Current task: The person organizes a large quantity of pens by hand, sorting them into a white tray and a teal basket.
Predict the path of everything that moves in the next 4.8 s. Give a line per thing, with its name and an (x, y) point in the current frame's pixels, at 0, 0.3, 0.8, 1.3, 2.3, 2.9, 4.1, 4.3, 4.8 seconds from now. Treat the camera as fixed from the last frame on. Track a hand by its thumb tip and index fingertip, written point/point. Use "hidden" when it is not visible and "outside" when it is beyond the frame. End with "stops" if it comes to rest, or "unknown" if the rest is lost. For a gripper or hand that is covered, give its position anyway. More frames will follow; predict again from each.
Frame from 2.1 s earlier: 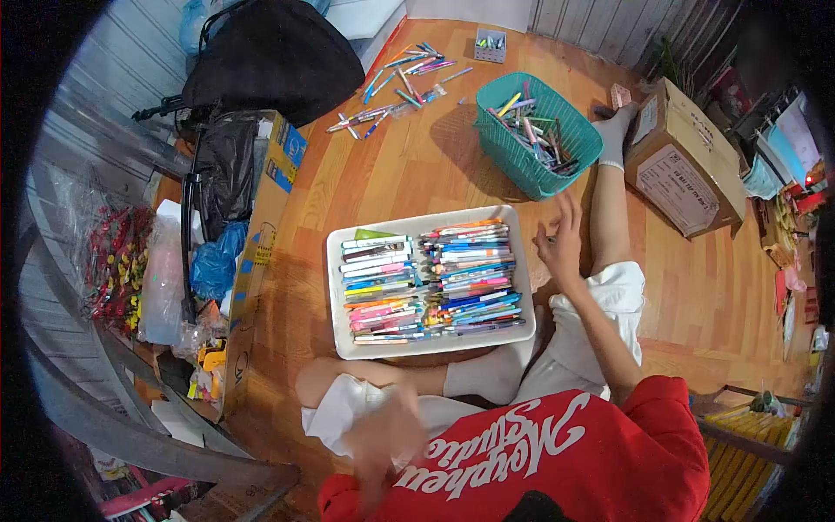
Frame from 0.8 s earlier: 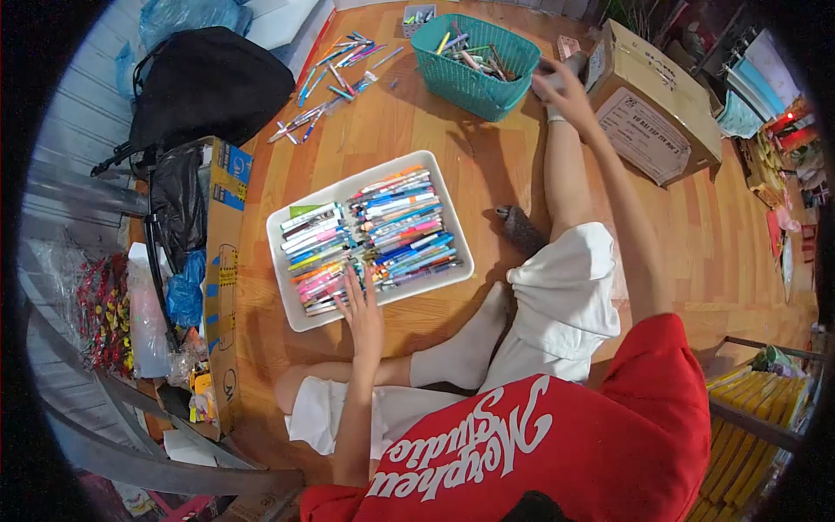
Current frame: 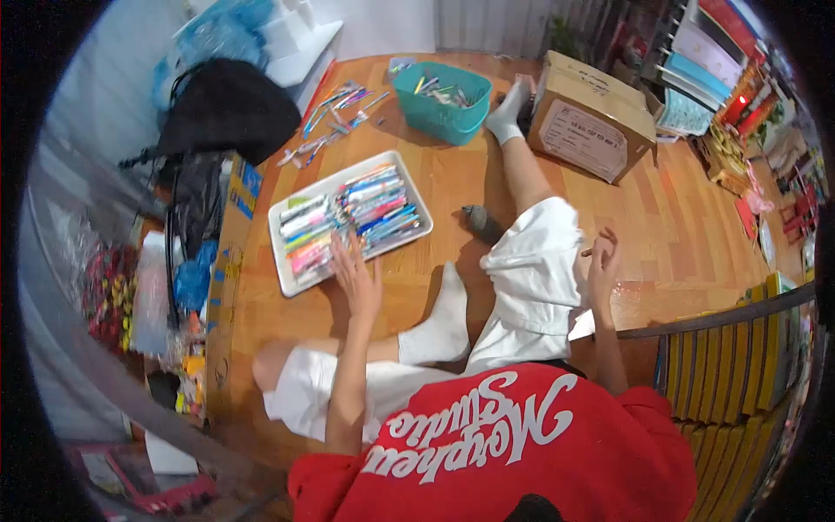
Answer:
bunch of white, yellow and blue pens: (307, 150) (307, 150) (307, 150) (307, 150) (307, 150) (307, 150) (284, 173) (290, 173) (285, 166)
left hand: (377, 260)/(350, 234) (394, 252)/(348, 226) (217, 425)/(184, 418) (317, 365)/(305, 362) (248, 336)/(239, 335) (276, 194)/(262, 196) (261, 202)/(275, 224) stops
right hand: (600, 242)/(607, 230) (658, 236)/(668, 218) (677, 187)/(672, 169) (527, 262)/(531, 253) (553, 211)/(551, 199) (319, 158)/(293, 144) (293, 175)/(292, 171) (299, 170)/(299, 162) (294, 173)/(298, 169)

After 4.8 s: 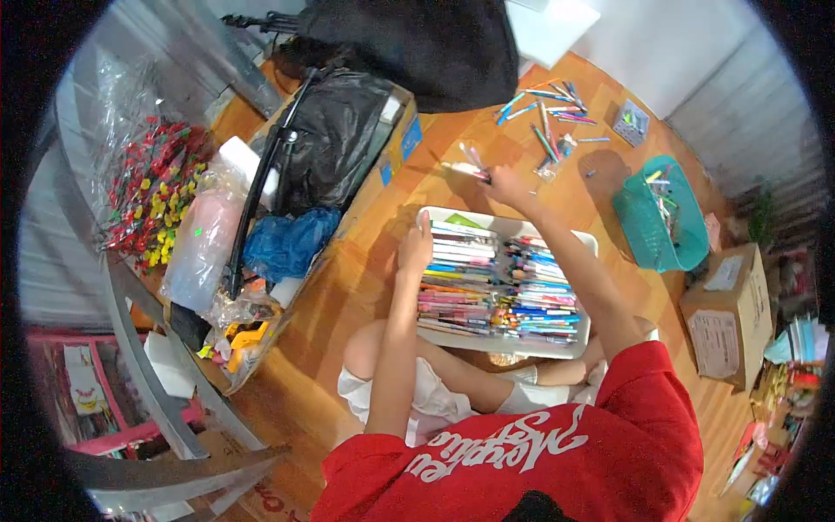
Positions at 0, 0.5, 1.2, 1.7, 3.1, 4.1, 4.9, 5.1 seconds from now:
bunch of white, yellow and blue pens: (471, 166) (706, 354) (664, 406) (664, 415) (519, 386) (437, 392) (386, 366) (387, 366)
left hand: (423, 214)/(422, 231) (412, 221)/(406, 215) (405, 242)/(396, 240) (399, 245)/(389, 243) (527, 380)/(531, 369) (430, 372)/(449, 340) (359, 346)/(383, 314) (357, 346)/(382, 314)
right hand: (478, 185)/(484, 180) (717, 347)/(710, 342) (665, 400)/(666, 402) (669, 411)/(665, 411) (550, 370)/(525, 371) (518, 366)/(514, 367) (467, 302)/(471, 288) (472, 290)/(476, 279)

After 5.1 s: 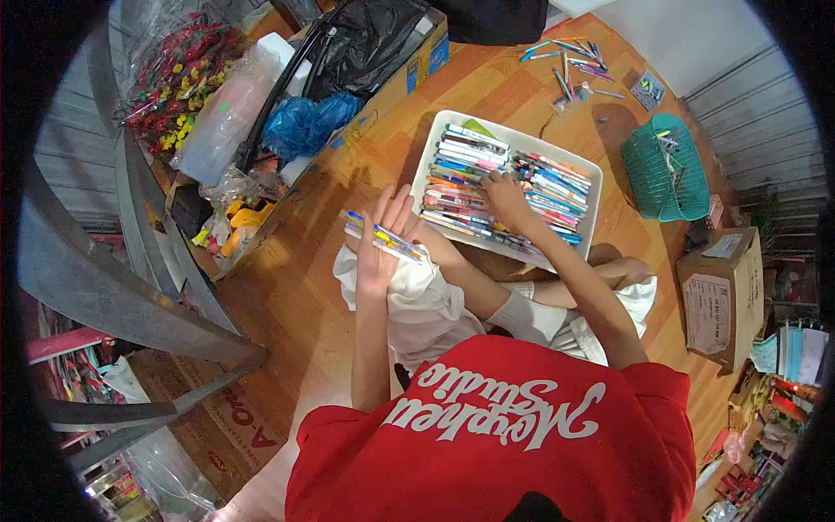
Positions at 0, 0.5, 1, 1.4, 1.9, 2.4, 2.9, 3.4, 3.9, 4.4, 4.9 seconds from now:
bunch of white, yellow and blue pens: (385, 238) (384, 237) (384, 236) (456, 253) (543, 263) (546, 220) (577, 207) (601, 208) (596, 207) (532, 177) (476, 135)
right hand: (478, 194)/(483, 186) (478, 180)/(477, 166) (489, 169)/(492, 149) (516, 286)/(504, 262) (569, 273)/(559, 280) (569, 219)/(568, 218) (601, 222)/(601, 217) (612, 222)/(607, 221) (607, 222)/(604, 223) (557, 193)/(559, 186) (495, 143)/(496, 138)

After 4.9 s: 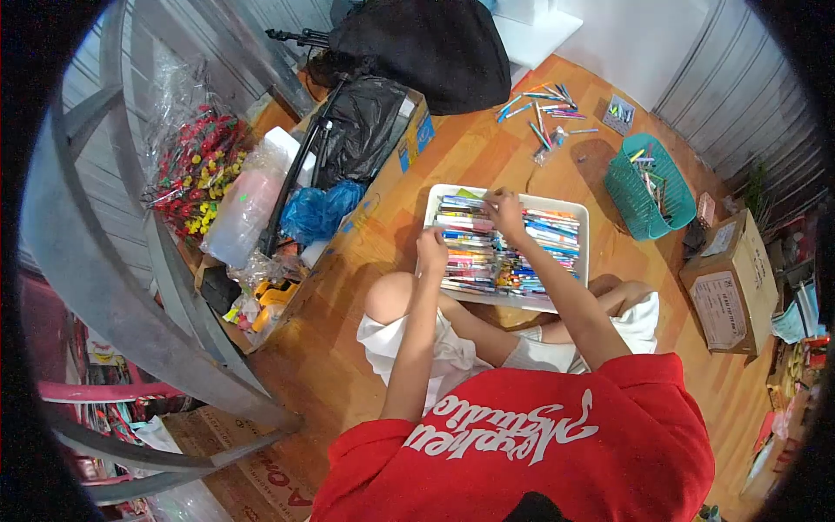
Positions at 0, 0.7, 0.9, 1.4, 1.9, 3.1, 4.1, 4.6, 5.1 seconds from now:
bunch of blue, white and pink pens: (524, 115) (524, 115) (524, 115) (534, 116) (517, 107) (507, 124) (580, 280) (539, 288) (523, 298)
left hand: (436, 235)/(440, 228) (433, 236)/(430, 239) (432, 227)/(431, 240) (438, 227)/(423, 234) (443, 227)/(419, 230) unknown
right hand: (484, 207)/(484, 202) (539, 159)/(542, 152) (545, 141)/(548, 134) (541, 131)/(546, 129) (522, 110)/(524, 105) (511, 125)/(494, 116) (556, 291)/(557, 279) (527, 317)/(530, 293) (534, 311)/(529, 303)

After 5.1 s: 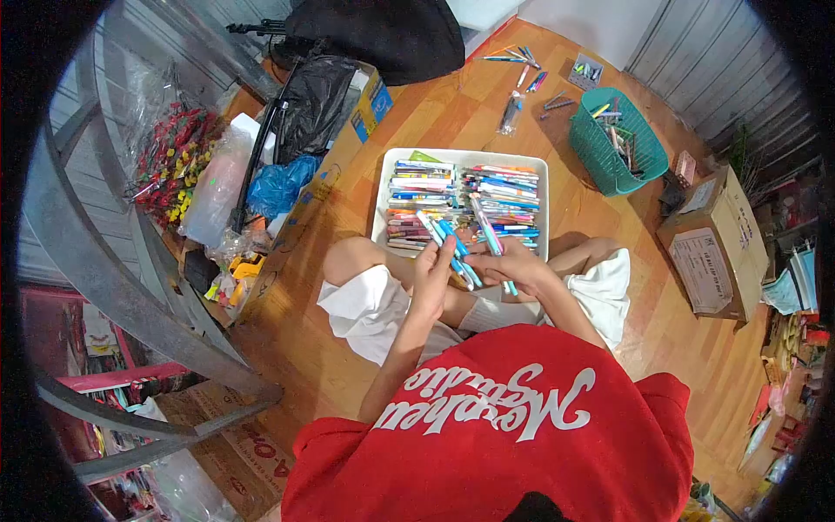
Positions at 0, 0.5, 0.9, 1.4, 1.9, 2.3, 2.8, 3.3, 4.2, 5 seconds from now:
bunch of blue, white and pink pens: (459, 248) (440, 247) (446, 230) (407, 225) (421, 214) (416, 226) (406, 220) (404, 220) (405, 212) hidden
light blue pen: (453, 252) (437, 253) (345, 249) (351, 249) (402, 222) hidden hidden hidden hidden hidden
left hand: (450, 239)/(462, 233) (425, 236)/(439, 227) (333, 239)/(342, 222) (340, 241)/(352, 227) (330, 238)/(341, 218) stops
right hand: (468, 260)/(466, 254) (467, 253)/(466, 258) (447, 256)/(458, 246) (400, 248)/(404, 238) (432, 231)/(441, 223) (432, 241)/(441, 233) (425, 231)/(416, 217) (420, 225)/(404, 209) (417, 206)/(412, 192) (438, 225)/(438, 221)

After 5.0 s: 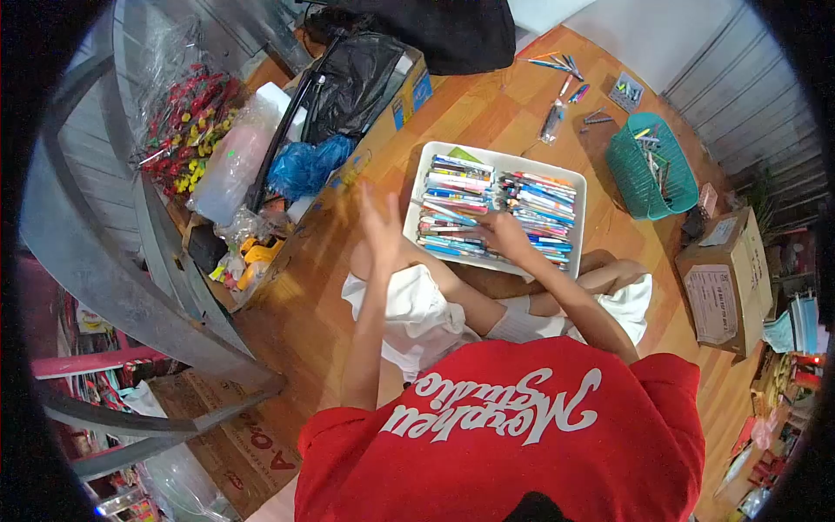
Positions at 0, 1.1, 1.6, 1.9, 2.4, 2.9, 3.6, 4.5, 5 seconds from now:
light blue pen: hidden hidden hidden (452, 225) (465, 228) (509, 227) (541, 289) (532, 300) (478, 216)
clear pen cap: hidden (498, 79) (518, 121) (620, 256) (634, 290) (607, 304) (590, 318) (573, 317) hidden
left hand: (390, 194)/(375, 184) (422, 167)/(417, 174) (423, 168)/(419, 173) (446, 189)/(447, 187) (445, 242)/(445, 239) (499, 236)/(499, 228) (538, 294)/(538, 276) (540, 306)/(537, 288) (477, 236)/(488, 227)
right hand: (479, 231)/(478, 225) (504, 93)/(496, 81) (516, 126)/(518, 120) (622, 255)/(624, 249) (634, 301)/(633, 289) (610, 317)/(611, 299) (592, 335)/(598, 317) (581, 325)/(577, 321) (606, 295)/(591, 287)

